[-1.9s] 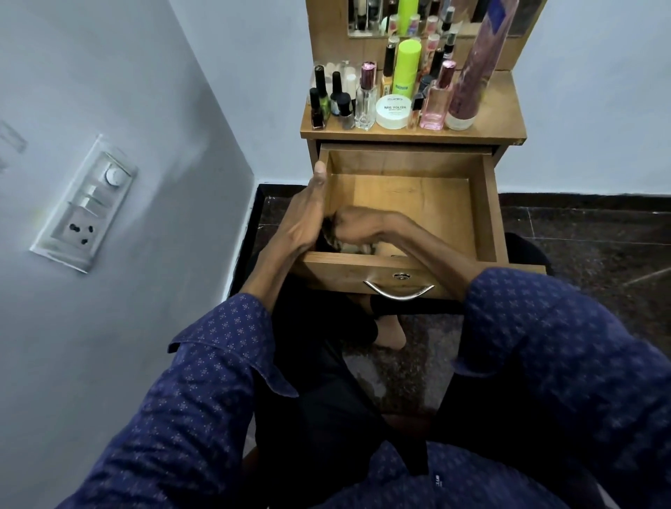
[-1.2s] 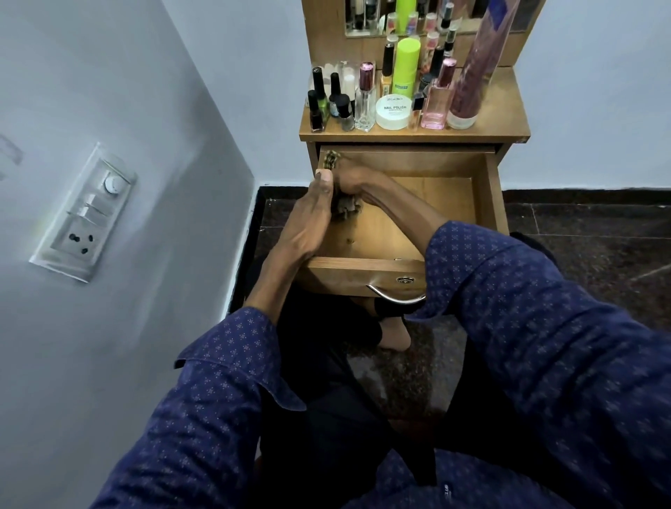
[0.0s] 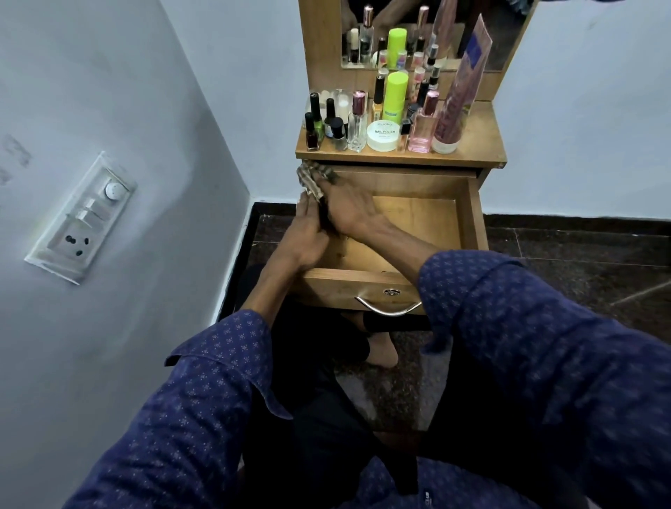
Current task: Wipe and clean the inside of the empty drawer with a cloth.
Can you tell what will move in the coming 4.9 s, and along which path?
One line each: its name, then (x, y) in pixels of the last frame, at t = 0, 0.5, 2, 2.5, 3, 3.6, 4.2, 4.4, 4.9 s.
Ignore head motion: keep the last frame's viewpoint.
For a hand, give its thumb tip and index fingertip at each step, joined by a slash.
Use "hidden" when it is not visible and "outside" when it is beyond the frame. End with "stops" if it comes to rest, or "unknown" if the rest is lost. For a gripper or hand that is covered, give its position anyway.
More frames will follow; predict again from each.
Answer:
green checked cloth: (313, 180) (382, 174) hidden (356, 191) (343, 199) (326, 184) (313, 178) (340, 184) (322, 179)
left hand: (325, 232)/(313, 196) (328, 236)/(322, 193) (338, 237)/(322, 194) (335, 236)/(321, 193) (336, 234)/(321, 193) (331, 228)/(319, 193) (333, 234)/(316, 195) stops
right hand: (325, 195)/(315, 178) (383, 186)/(385, 186) unknown

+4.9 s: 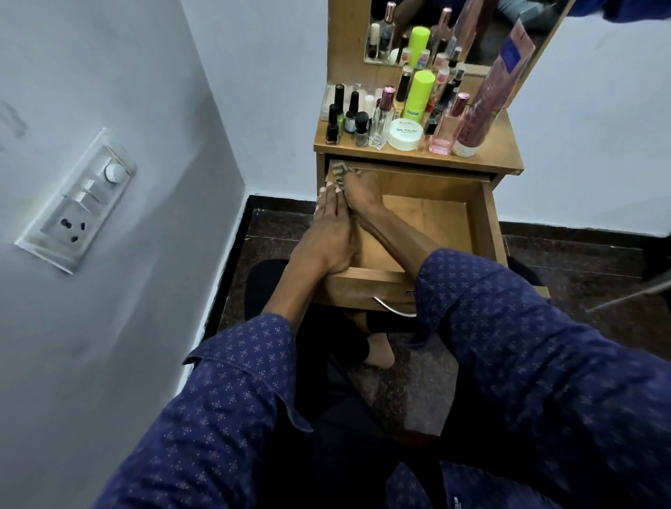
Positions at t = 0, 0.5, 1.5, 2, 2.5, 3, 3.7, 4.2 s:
green checked cloth: (340, 174) (351, 197) (365, 190) (472, 207) (467, 207) (472, 249) (465, 264) (441, 249)
left hand: (353, 231)/(334, 189) (349, 230)/(334, 187) (350, 230)/(339, 188) (424, 233)/(409, 195) (420, 239)/(409, 200) (420, 241)/(411, 204) (417, 246)/(407, 204) (419, 240)/(405, 204)
right hand: (348, 181)/(340, 190) (346, 182)/(340, 197) (390, 176)/(381, 164) (504, 196)/(498, 195) (493, 181)/(481, 183) (489, 230)/(485, 237) (483, 234)/(479, 238) (438, 239)/(461, 235)

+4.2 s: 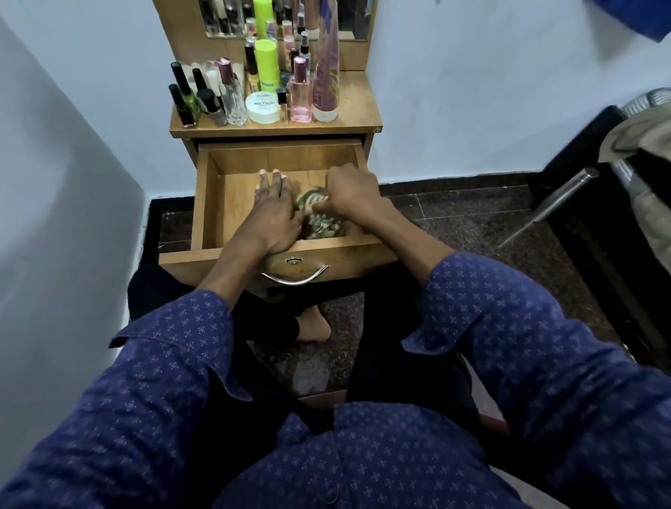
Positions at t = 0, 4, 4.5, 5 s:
green checked cloth: (319, 214) (370, 228) (375, 227) (289, 232)
left hand: (299, 210)/(281, 177) (291, 213)/(275, 177) (285, 205)/(269, 169) (259, 208)/(236, 176)
right hand: (315, 205)/(333, 197) (356, 223)/(361, 230) (355, 222)/(357, 229) (295, 231)/(289, 219)

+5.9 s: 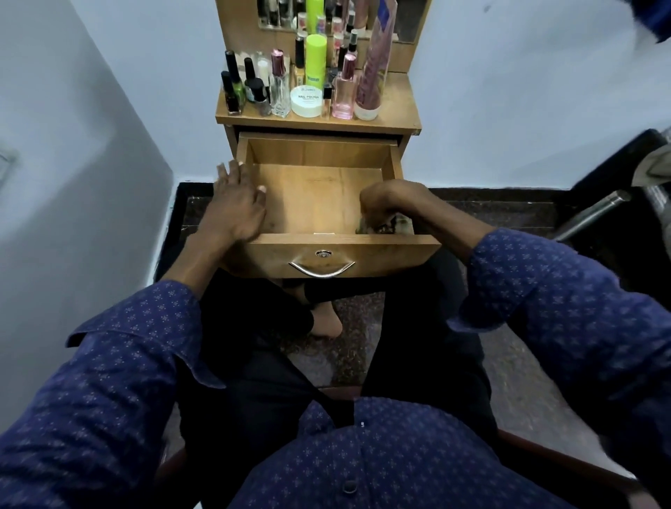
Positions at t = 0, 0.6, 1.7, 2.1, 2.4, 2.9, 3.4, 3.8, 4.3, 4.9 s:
green checked cloth: (388, 224) (297, 225) (291, 212) (263, 178) (267, 210) (293, 220) (324, 220) (279, 177) (319, 175) (361, 227)
left hand: (262, 186)/(242, 162) (264, 181)/(244, 166) (264, 193)/(239, 166) (256, 206)/(239, 165) (251, 210)/(240, 168) (253, 214)/(238, 168) (256, 214)/(240, 168) (256, 214)/(240, 169) stops
right hand: (373, 224)/(377, 224) (301, 231)/(285, 239) (308, 228)/(294, 211) (277, 179)/(280, 172) (282, 229)/(281, 219) (312, 234)/(301, 221) (345, 229)/(334, 219) (292, 180)/(292, 177) (326, 182)/(331, 181) (368, 229)/(377, 228)

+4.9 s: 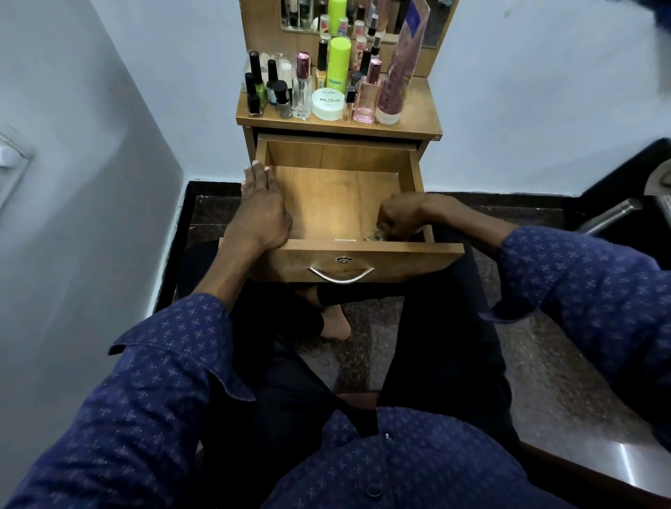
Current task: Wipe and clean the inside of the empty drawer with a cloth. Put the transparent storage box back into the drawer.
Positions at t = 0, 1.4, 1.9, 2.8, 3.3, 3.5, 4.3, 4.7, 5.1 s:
green checked cloth: (382, 233) (289, 179) (369, 211) (420, 56) (407, 79) stops
pink lotion tube: (403, 61) (403, 61) (403, 61) (403, 61) (405, 59) (405, 59) (397, 174) (391, 199) (390, 205)
left hand: (277, 212)/(264, 168) (272, 216)/(263, 167) (278, 214)/(276, 163) (403, 114)/(397, 92) (409, 110)/(403, 84) (407, 119)/(410, 81) (396, 179)/(389, 164) (377, 202)/(367, 185) (383, 211)/(379, 189)
right hand: (385, 234)/(394, 234) (301, 176)/(299, 172) (385, 195)/(384, 194) (446, 71)/(437, 50) (426, 96)/(423, 60) (404, 97)/(416, 61) (418, 167)/(411, 175) (403, 192)/(406, 171) (395, 201)/(396, 191)

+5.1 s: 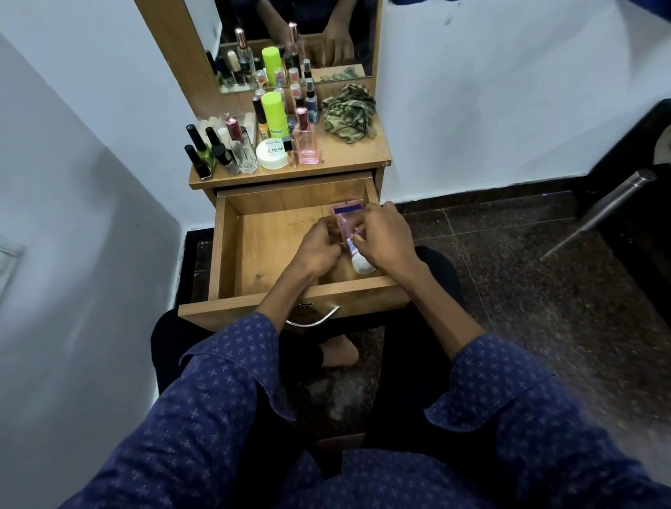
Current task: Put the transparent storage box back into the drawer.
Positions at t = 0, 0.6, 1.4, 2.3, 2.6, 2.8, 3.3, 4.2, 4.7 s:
transparent storage box: (218, 128) (218, 128) (218, 128) (218, 128) (218, 128) (218, 128) (204, 134) (145, 177) (213, 218)
left hand: (344, 246)/(339, 223) (336, 244)/(336, 216) (336, 240)/(342, 223) (225, 149)/(234, 133) (159, 120)/(176, 134) (168, 128)/(165, 144) (188, 136)/(190, 151) (125, 204)/(134, 212) (178, 236)/(191, 244)
right hand: (354, 234)/(354, 224) (356, 241)/(359, 229) (354, 239)/(370, 229) (240, 127)/(244, 133) (182, 64)/(218, 101) (173, 67)/(218, 114) (143, 73)/(197, 110) (154, 141)/(157, 159) (249, 225)/(246, 230)

